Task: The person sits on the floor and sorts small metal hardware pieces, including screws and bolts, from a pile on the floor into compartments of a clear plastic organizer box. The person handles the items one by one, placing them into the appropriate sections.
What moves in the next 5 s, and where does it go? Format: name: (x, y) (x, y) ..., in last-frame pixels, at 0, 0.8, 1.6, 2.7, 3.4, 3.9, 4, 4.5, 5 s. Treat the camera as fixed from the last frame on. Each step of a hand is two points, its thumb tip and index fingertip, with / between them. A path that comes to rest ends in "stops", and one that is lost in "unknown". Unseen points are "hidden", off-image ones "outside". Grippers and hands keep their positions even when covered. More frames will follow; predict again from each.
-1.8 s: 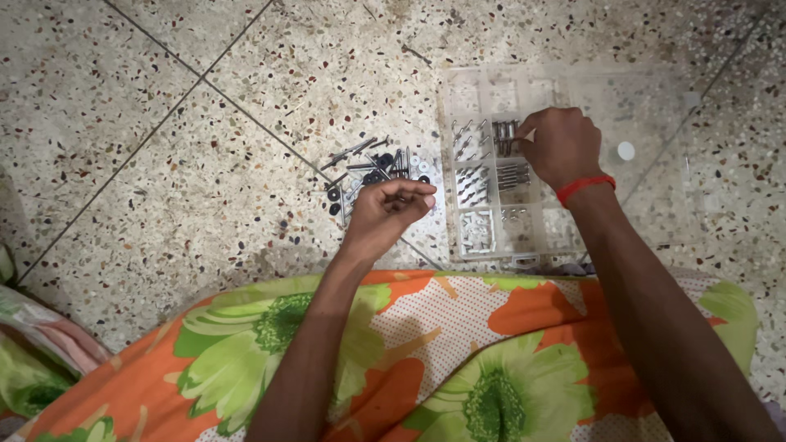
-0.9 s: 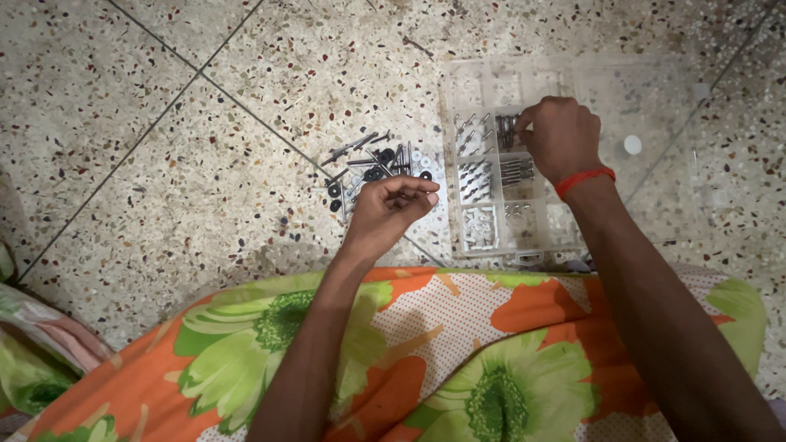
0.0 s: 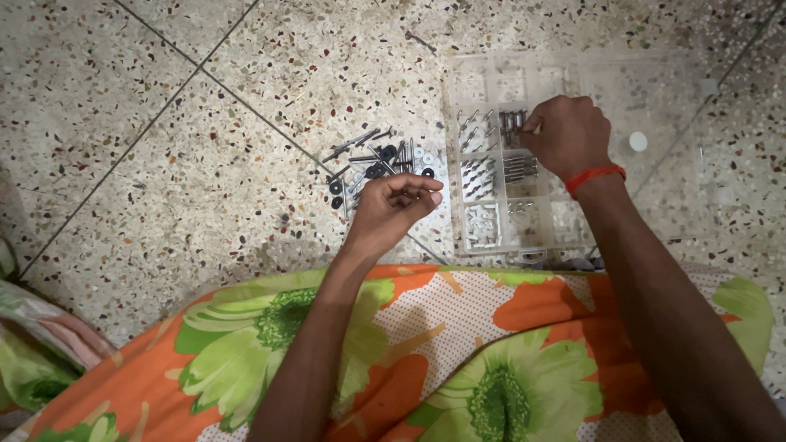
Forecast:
left hand: (436, 199)/(441, 188) (434, 199)/(439, 189) (434, 196)/(436, 187) (316, 185)/(318, 158) (328, 193)/(337, 179) (337, 208)/(338, 205) (351, 220)/(344, 214) (365, 231)/(363, 212) (361, 219)/(369, 207)
right hand: (525, 139)/(529, 130) (537, 143)/(526, 139) (532, 144)/(522, 135) (384, 248)/(382, 236) (383, 236)/(384, 216) (382, 237)/(392, 201) (382, 237)/(391, 200) (381, 234)/(387, 206) (388, 226)/(391, 221)

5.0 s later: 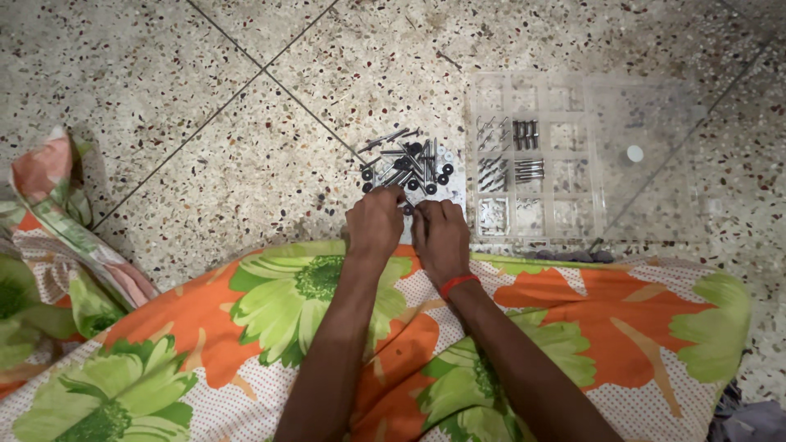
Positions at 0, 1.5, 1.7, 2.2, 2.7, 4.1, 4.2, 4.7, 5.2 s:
long thin silver screw: (409, 201) (411, 204) (416, 207) (420, 203) (413, 206) (548, 192) (571, 200) (570, 196) (579, 193)
left hand: (393, 207)/(400, 198) (389, 203)/(393, 202) (388, 202)/(391, 200) (399, 212)/(392, 202) (410, 201)/(406, 195) (379, 194)/(377, 185) (376, 189)/(375, 182) stops
right hand: (417, 213)/(420, 209) (419, 211)/(423, 209) (415, 212)/(422, 208) (420, 206)/(425, 206) (416, 216)/(417, 210) (551, 191)/(554, 179) (578, 191)/(582, 179) (567, 204)/(572, 193) (575, 198)/(574, 189)

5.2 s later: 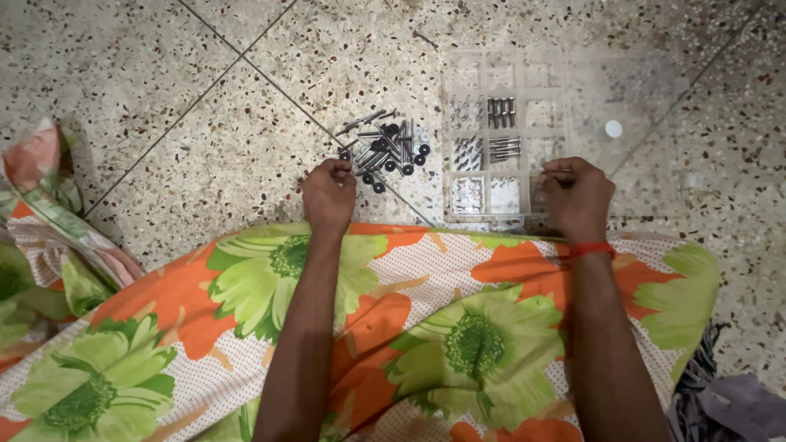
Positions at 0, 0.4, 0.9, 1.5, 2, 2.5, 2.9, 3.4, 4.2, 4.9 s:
long thin silver screw: (555, 173) (550, 183) (541, 181) (551, 177) (547, 178) (546, 179) (544, 180) (542, 180) (539, 177) (456, 201)
long thin silver screw: hidden hidden hidden hidden (365, 170) (365, 170) (364, 170) (363, 173) (364, 172) (437, 212)
left hand: (348, 175)/(346, 167) (344, 173)/(342, 166) (344, 177)/(341, 165) (355, 171)/(357, 156) (366, 176)/(359, 169) (365, 177)/(354, 176) (358, 174)/(353, 175) (357, 185)/(351, 185) (357, 185)/(353, 185) (438, 225)/(437, 223)
right hand: (550, 178)/(550, 168) (543, 188)/(545, 182) (538, 188)/(532, 180) (544, 174)/(543, 167) (535, 177)/(532, 171) (533, 178)/(530, 172) (532, 179)/(531, 172) (531, 179)/(530, 171) (531, 178)/(528, 170) (449, 210)/(448, 204)

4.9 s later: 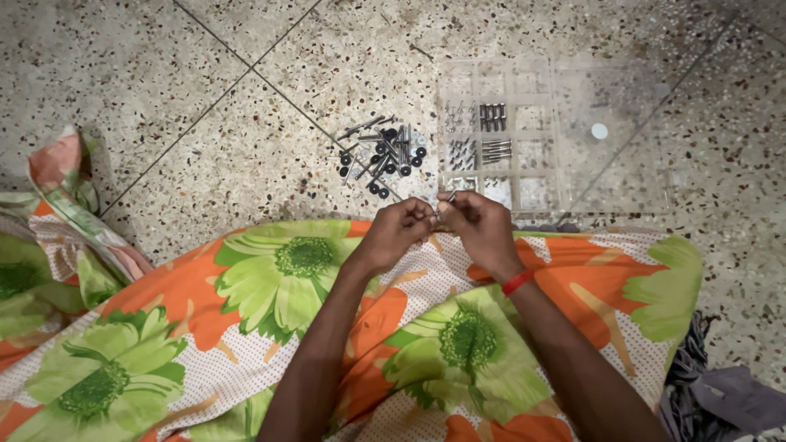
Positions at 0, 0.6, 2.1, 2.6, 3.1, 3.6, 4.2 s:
long thin silver screw: (450, 200) (445, 201) (442, 200) (548, 185) (530, 194) stops
long thin silver screw: (431, 211) (437, 209) (435, 204) (427, 191) stops
left hand: (432, 224)/(432, 222) (426, 221)/(430, 212) (424, 216)/(429, 208) (419, 204)/(418, 201) stops
right hand: (443, 208)/(442, 203) (452, 200)/(451, 188) (455, 201)/(454, 195) (559, 192)/(565, 184) (535, 203)/(536, 192) (537, 198)/(543, 189) (538, 200)/(542, 190)

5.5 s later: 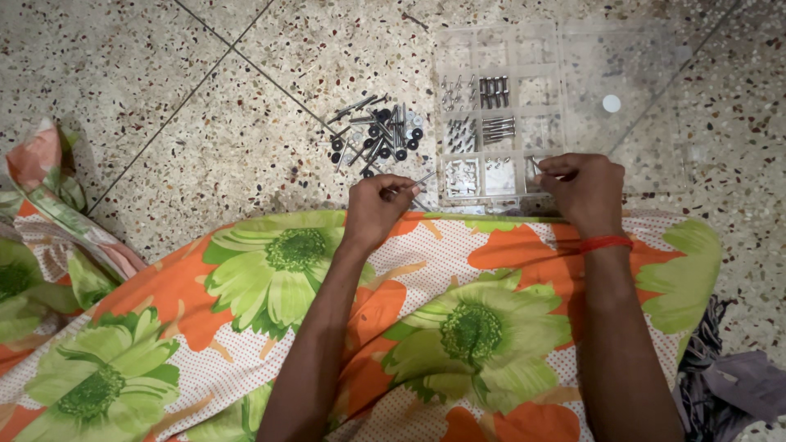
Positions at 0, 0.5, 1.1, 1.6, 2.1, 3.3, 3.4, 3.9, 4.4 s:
long thin silver screw: (425, 178) (425, 178) (428, 184) (436, 193) (503, 161) (545, 159) (545, 159) (539, 168) (534, 170)
left hand: (416, 191)/(413, 186) (416, 192)/(413, 185) (421, 197)/(421, 188) (433, 211)/(436, 208) (432, 204)/(435, 195) stops
right hand: (539, 177)/(545, 162) (535, 184)/(544, 170) (531, 165)/(534, 160) (435, 204)/(436, 197) (517, 158)/(511, 149) (555, 167)/(556, 150) (556, 167)/(556, 152) (554, 177)/(552, 164) (545, 175)/(544, 167)

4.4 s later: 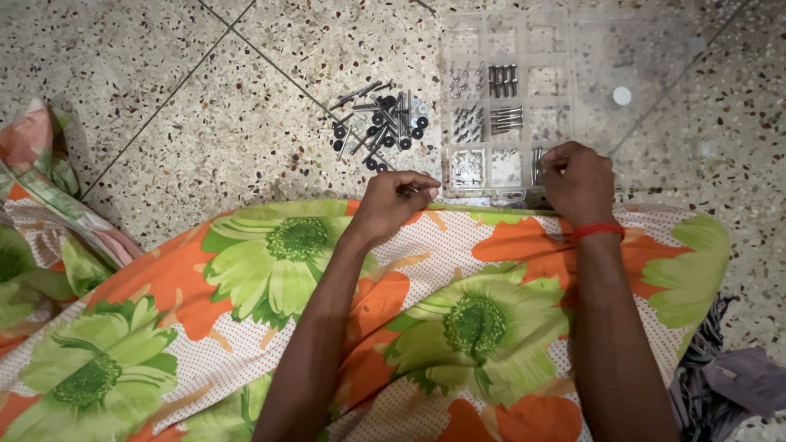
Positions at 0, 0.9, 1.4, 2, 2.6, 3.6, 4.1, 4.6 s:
long thin silver screw: hidden (361, 145) (361, 145) (360, 148) (359, 150) (418, 186) (417, 207) (414, 208)
left hand: (433, 195)/(437, 187) (405, 167)/(405, 163) (401, 158)/(394, 179) (361, 172)/(354, 163) (359, 174)/(357, 178) (419, 184)/(421, 183) (373, 164)/(373, 139) (368, 170)/(380, 142)
right hand: (549, 168)/(549, 160) (542, 144)/(541, 136) (411, 218)/(408, 206) (412, 233)/(406, 214) (413, 233)/(405, 214) (426, 204)/(430, 193) (425, 211)/(425, 202) (420, 213)/(422, 204)

